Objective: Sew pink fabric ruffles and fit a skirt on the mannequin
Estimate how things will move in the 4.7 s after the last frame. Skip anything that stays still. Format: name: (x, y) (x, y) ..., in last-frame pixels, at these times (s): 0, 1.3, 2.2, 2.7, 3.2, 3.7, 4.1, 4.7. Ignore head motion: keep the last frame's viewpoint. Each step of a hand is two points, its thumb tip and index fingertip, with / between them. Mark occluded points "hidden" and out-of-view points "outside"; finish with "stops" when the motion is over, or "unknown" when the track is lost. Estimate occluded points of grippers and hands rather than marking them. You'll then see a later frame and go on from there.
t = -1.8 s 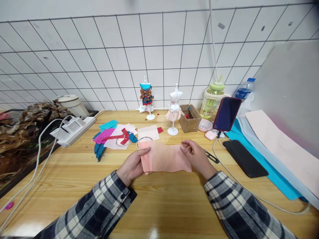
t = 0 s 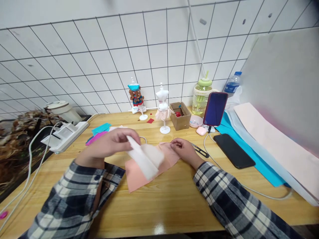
salmon pink fabric strip: (142, 173) (152, 171) (151, 173) (153, 171) (149, 175) (151, 177) (154, 172) (156, 176)
pale pink fabric piece: (147, 159) (172, 162) (173, 164) (172, 154) (172, 154) (172, 157) (175, 157) (182, 144)
left hand: (136, 147)/(137, 145) (170, 149)/(173, 144) (172, 148)/(168, 153) (172, 151)/(170, 143) (157, 157)/(154, 156) (164, 161)/(165, 156) (156, 155)/(157, 146) (127, 180)/(137, 174)
right hand: (171, 146)/(171, 145) (173, 146)/(174, 145) (176, 142)/(176, 147) (177, 141)/(177, 144) (181, 138)/(179, 140) (182, 138)/(180, 139) (183, 137)/(182, 140) (193, 127)/(192, 130)

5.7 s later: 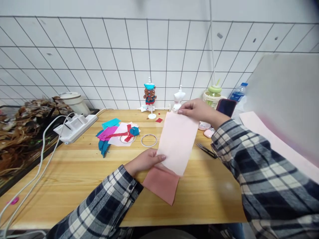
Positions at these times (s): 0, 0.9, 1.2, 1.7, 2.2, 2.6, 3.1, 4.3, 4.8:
salmon pink fabric strip: (162, 182) (165, 179) (165, 178) (166, 178) (165, 178) (164, 169) (164, 167) (165, 171) (165, 171)
pale pink fabric piece: (177, 143) (180, 144) (182, 144) (184, 143) (178, 140) (169, 139) stops
black thread snips: (207, 151) hidden hidden hidden hidden (204, 149) (196, 140) (184, 156) (184, 156)
left hand: (167, 158)/(170, 162) (169, 155)/(173, 155) (169, 158)/(174, 155) (169, 155)/(172, 162) (165, 150)/(169, 153) (159, 144)/(163, 145) (160, 142)/(163, 144) (163, 145)/(167, 145) (163, 145)/(167, 145)
right hand: (177, 112)/(179, 114) (189, 134)/(185, 131) (193, 131)/(186, 130) (197, 128)/(191, 126) (196, 129)/(193, 129) (199, 151)/(208, 150) (198, 145)/(199, 145) (182, 149)/(187, 162) (182, 150)/(187, 161)

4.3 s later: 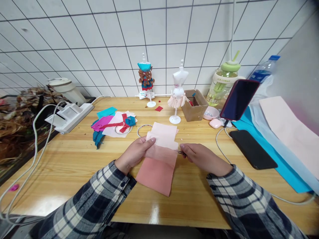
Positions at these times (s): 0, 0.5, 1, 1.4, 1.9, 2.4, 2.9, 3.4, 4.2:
left hand: (157, 139)/(163, 138) (157, 139)/(163, 139) (164, 151)/(168, 142) (163, 150)/(165, 142) (164, 151)/(165, 144) (165, 151)/(169, 143) (165, 151)/(167, 142) (165, 150)/(168, 142) (164, 149)/(166, 140)

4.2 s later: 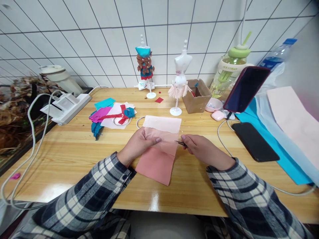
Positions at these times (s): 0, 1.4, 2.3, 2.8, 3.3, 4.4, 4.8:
left hand: (163, 140)/(166, 131) (165, 141)/(167, 131) (165, 142)/(168, 135) (165, 142)/(167, 132) (166, 143)/(169, 137) (168, 144)/(168, 131) (169, 143)/(168, 128)
right hand: (182, 136)/(188, 149) (180, 137)/(184, 150) (179, 137)/(183, 150) (179, 138)/(181, 150) (178, 138)/(181, 150) (176, 139)/(178, 150) (176, 139)/(177, 149)

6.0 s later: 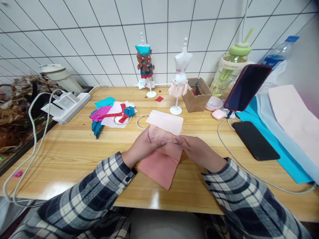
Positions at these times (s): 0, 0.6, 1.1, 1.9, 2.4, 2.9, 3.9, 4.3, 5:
salmon pink fabric strip: (161, 159) (162, 160) (163, 160) (164, 162) (164, 162) (165, 163) (165, 163) (165, 165) (164, 166)

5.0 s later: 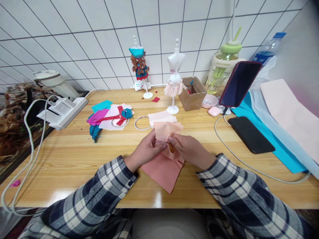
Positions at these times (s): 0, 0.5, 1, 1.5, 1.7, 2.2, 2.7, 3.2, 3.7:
salmon pink fabric strip: (163, 165) (164, 166) (164, 166) (164, 167) (164, 168) (164, 169) (164, 170) stops
black thread snips: (169, 142) (169, 142) (169, 141) (169, 142) (169, 142) (168, 142) (168, 143) (169, 140) (194, 127)
left hand: (169, 145)/(168, 131) (169, 145)/(169, 133) (166, 142)/(168, 130) (168, 145)/(170, 134) (167, 144)/(170, 134) (168, 144)/(170, 134) (168, 146)/(170, 135) (168, 145)/(170, 135) (163, 154)/(167, 152)
right hand: (169, 139)/(169, 145) (169, 138)/(170, 146) (169, 139)/(171, 144) (169, 138)/(172, 145) (170, 138)/(173, 145) (168, 140)/(171, 144) (169, 139)/(171, 144) (172, 137)/(174, 143) (193, 129)/(195, 123)

